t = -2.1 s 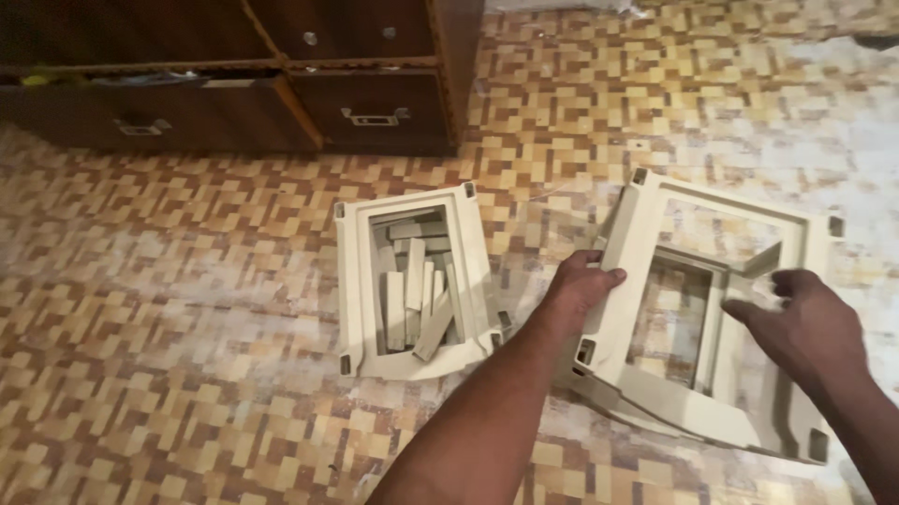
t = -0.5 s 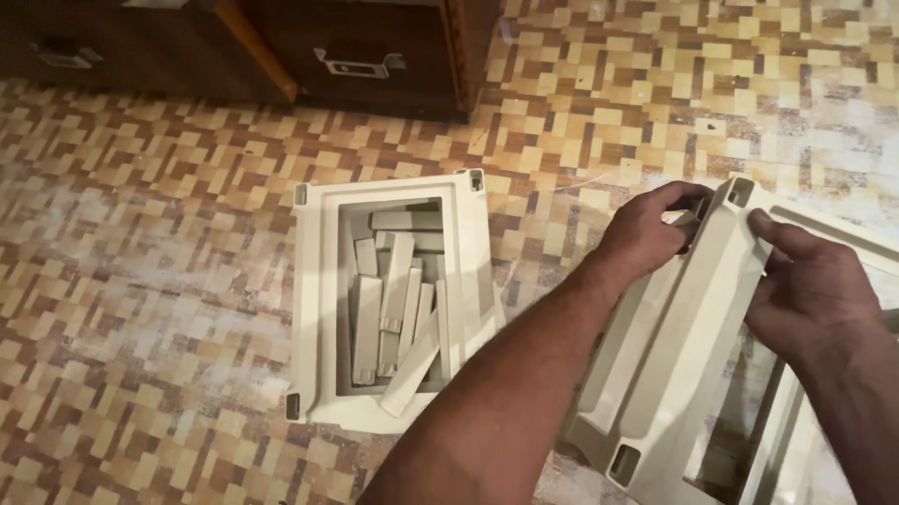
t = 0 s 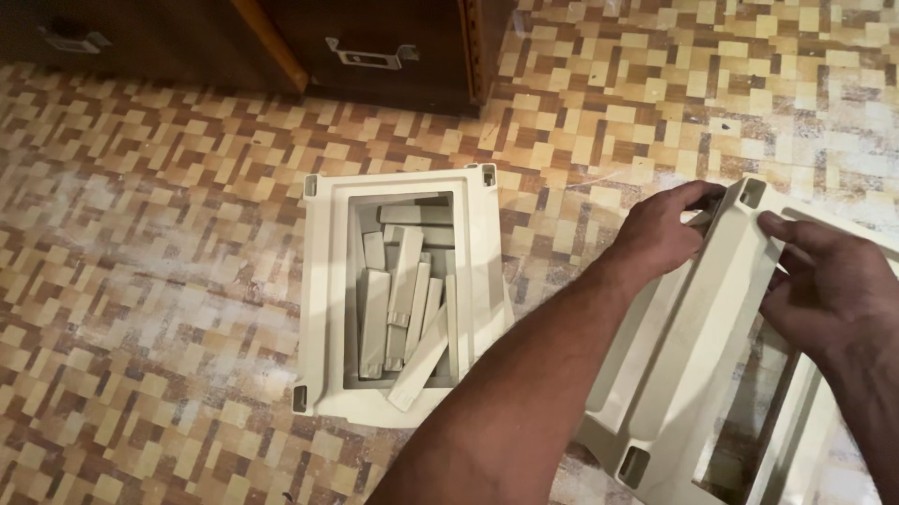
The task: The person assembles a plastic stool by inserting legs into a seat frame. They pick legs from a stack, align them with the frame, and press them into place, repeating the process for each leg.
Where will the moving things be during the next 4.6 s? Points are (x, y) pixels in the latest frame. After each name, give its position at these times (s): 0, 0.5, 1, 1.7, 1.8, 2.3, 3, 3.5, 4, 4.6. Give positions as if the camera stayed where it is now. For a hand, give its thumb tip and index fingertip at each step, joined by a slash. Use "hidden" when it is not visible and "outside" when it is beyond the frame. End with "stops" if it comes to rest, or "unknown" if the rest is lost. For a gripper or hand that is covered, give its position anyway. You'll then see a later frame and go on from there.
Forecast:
cream plastic stool frame: (808, 386) (810, 393) (812, 401) (821, 405) (823, 403) (828, 430) (833, 436) (845, 442) (861, 486) (829, 448)
left hand: (709, 235)/(724, 192) (722, 237)/(729, 193) (721, 237)/(725, 197) (580, 397)/(609, 357) (573, 435)/(612, 384) (607, 499)/(616, 441) (604, 503)/(615, 441) (601, 503)/(611, 447) outside/(616, 414) (634, 457)/(607, 345)
right hand: (780, 224)/(779, 220) (779, 221)/(769, 223) (775, 232)/(770, 230) (669, 399)/(685, 397) (656, 429)/(685, 421) (636, 483)/(647, 456) (629, 484)/(641, 461) (633, 485)/(642, 460) outside/(797, 440) outside

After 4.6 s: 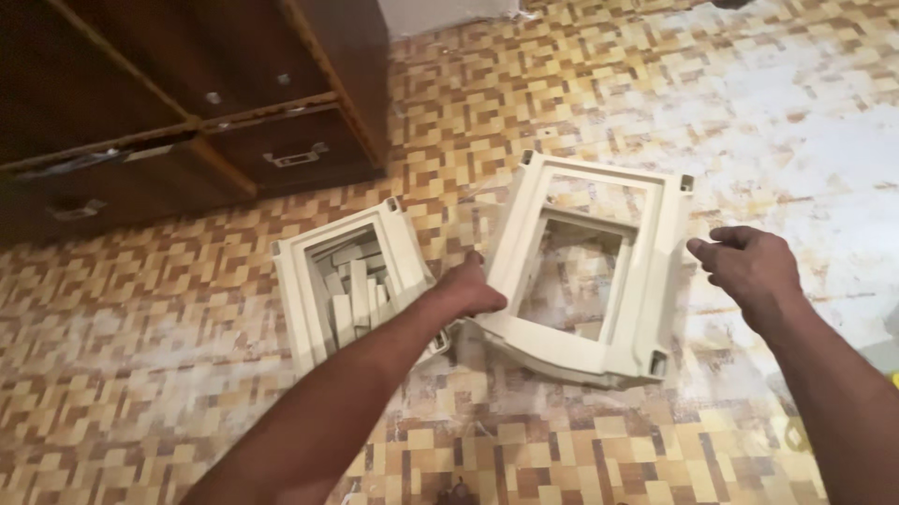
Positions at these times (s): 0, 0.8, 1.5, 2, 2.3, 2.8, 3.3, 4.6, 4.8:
cream plastic stool frame: (590, 255) (565, 263) (566, 260) (564, 264) (583, 254) (570, 260) (571, 251) stops
left hand: (499, 303)/(475, 256) (692, 254)/(663, 180) (692, 253)/(668, 183) (699, 258)/(672, 179) (670, 299)/(615, 242) (636, 370)/(586, 321) (635, 352)/(599, 312) (625, 340)/(594, 301) (625, 340)/(594, 308)
right hand: (694, 244)/(712, 237) (685, 236)/(694, 206) (684, 223)/(686, 202) (685, 243)/(700, 219) (685, 296)/(687, 272) (607, 422)/(617, 377) (600, 391)/(616, 360) (595, 381)/(613, 348) (595, 384)/(608, 352)

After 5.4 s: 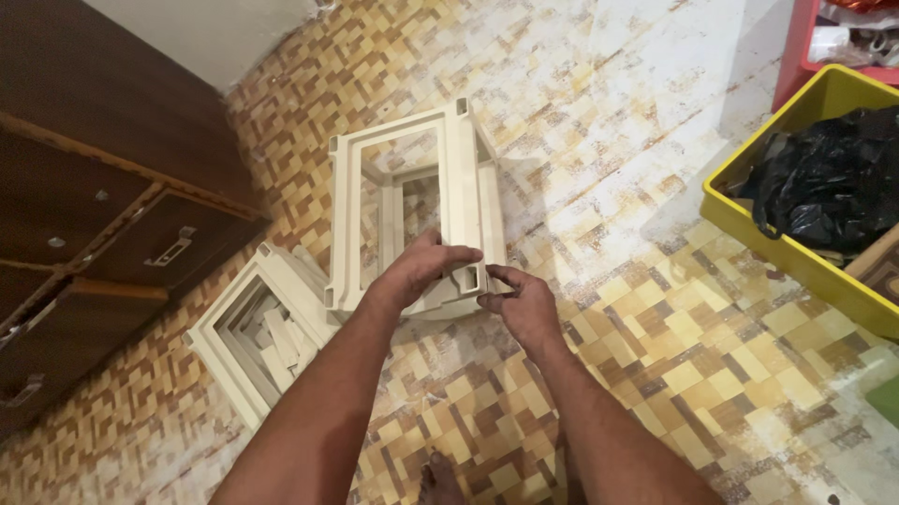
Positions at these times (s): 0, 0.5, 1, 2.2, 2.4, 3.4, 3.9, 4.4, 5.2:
cream plastic stool frame: (402, 205) (396, 208) (398, 209) (445, 187) (450, 182) (457, 180) (450, 174) (458, 163) (458, 163)
left hand: (477, 255)/(458, 237) (474, 252)/(460, 234) (479, 255)/(456, 230) (387, 265)/(355, 227) (392, 264)/(364, 226) (401, 262)/(370, 225) (386, 271)/(353, 225) (278, 311)/(265, 302) (313, 355)/(301, 360)
right hand: (480, 303)/(488, 270) (480, 303)/(488, 270) (481, 303)/(490, 269) (490, 209)/(514, 175) (495, 196)/(510, 161) (498, 198)/(513, 174) (475, 195)/(496, 165) (346, 243)/(355, 205) (286, 337)/(284, 313)

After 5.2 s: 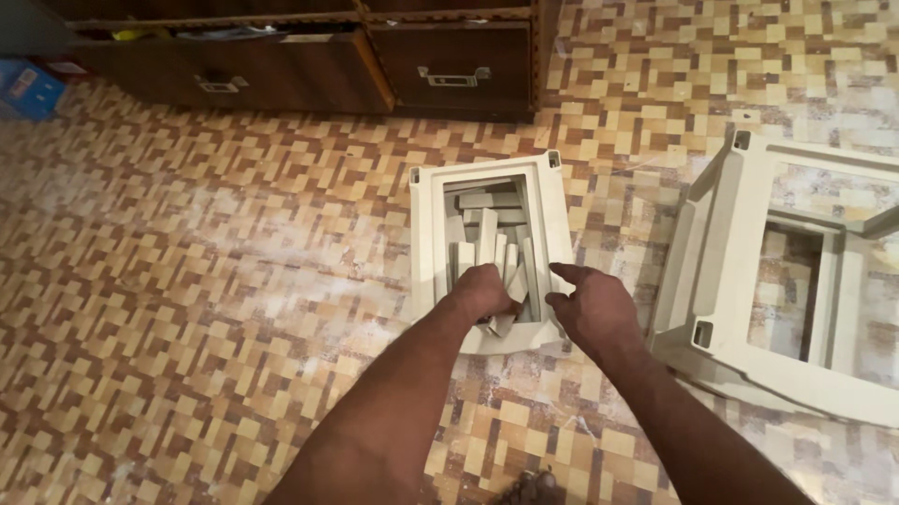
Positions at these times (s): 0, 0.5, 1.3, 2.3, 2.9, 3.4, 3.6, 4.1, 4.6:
cream plastic stool frame: (829, 260) (829, 260) (829, 260) (829, 260) (831, 288) stops
cream plastic stool leg: (510, 302) (490, 283) (633, 258) (888, 269) outside (820, 114) (821, 112) (803, 105) (804, 108)
left hand: (519, 313)/(495, 302) (494, 286)/(486, 280) (625, 272)/(616, 244) (767, 265)/(758, 258) (777, 252)/(750, 197) (765, 258)/(753, 190) stops
right hand: (550, 299)/(556, 268) (560, 300)/(566, 266) (640, 247)/(642, 252) (863, 269)/(848, 263) (881, 194)/(868, 193) (785, 136)/(799, 144) (784, 134)/(801, 138) (769, 132)/(799, 130) (767, 136)/(797, 133)

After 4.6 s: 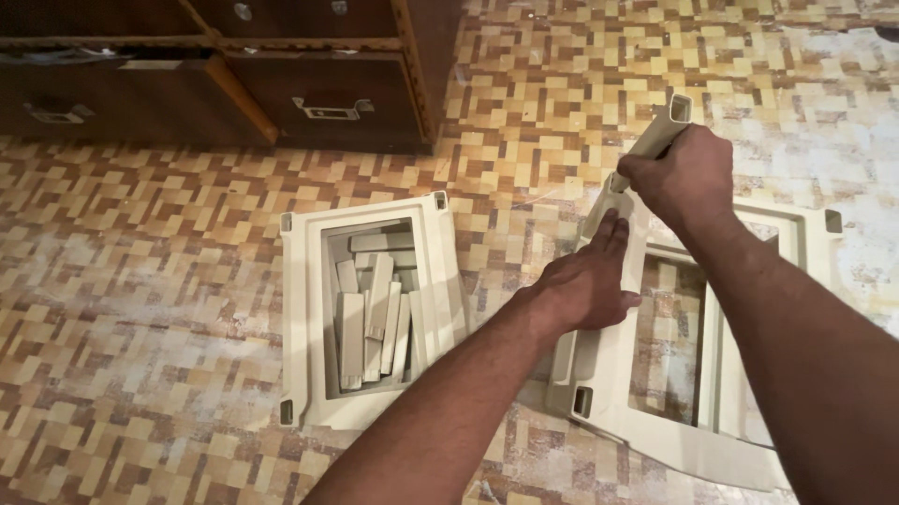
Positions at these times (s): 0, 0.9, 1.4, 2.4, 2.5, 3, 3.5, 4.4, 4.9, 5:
cream plastic stool leg: (416, 328) (416, 328) (416, 328) (416, 328) (416, 328) (417, 334) (393, 306) (622, 380) (801, 401) (857, 389)
left hand: (634, 299)/(617, 219) (632, 304)/(619, 220) (634, 296)/(618, 216) (427, 304)/(416, 272) (429, 307)/(425, 277) (421, 297)/(422, 297) (388, 258)/(388, 254) (616, 267)/(596, 239) (713, 303)/(684, 273) (711, 320)/(684, 287)
right hand: (624, 169)/(653, 165) (617, 169)/(655, 154) (610, 181)/(650, 170) (433, 314)/(435, 280) (434, 317)/(432, 283) (441, 326)/(435, 290) (430, 329)/(436, 294) (613, 360)/(617, 350) (765, 365)/(758, 359) (816, 359)/(803, 348)

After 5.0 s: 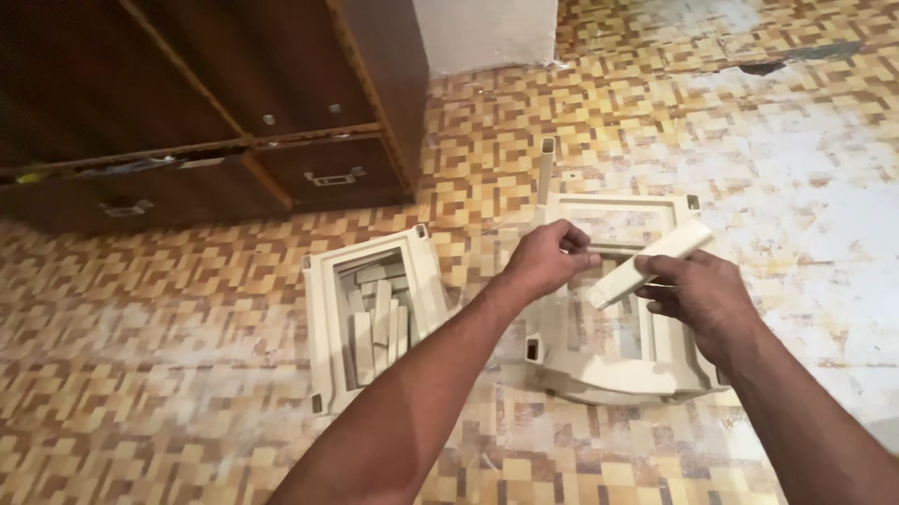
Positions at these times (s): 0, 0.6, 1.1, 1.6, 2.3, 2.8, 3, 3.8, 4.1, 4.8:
cream plastic stool frame: (621, 283) (624, 290) (621, 293) (619, 298) (625, 297) (624, 301) (620, 302) (633, 280) stops
cream plastic stool leg: (648, 264) (769, 186) (742, 172) (726, 174) (729, 169) (725, 173) (719, 175) (704, 172) (704, 172) hidden
left hand: (596, 260)/(582, 245) (702, 288)/(701, 239) (700, 304)/(697, 232) (698, 309)/(695, 227) (704, 309)/(705, 222) (695, 309)/(696, 224) (700, 306)/(693, 235) (512, 268)/(505, 254) (443, 280)/(436, 274) (397, 323)/(384, 310)
right hand: (645, 263)/(644, 262) (754, 191)/(765, 190) (727, 178)/(740, 187) (711, 182)/(735, 180) (713, 181)/(733, 184) (703, 187)/(723, 191) (697, 208)/(722, 201) (567, 262)/(579, 244) (494, 273)/(501, 254) (415, 304)/(416, 281)

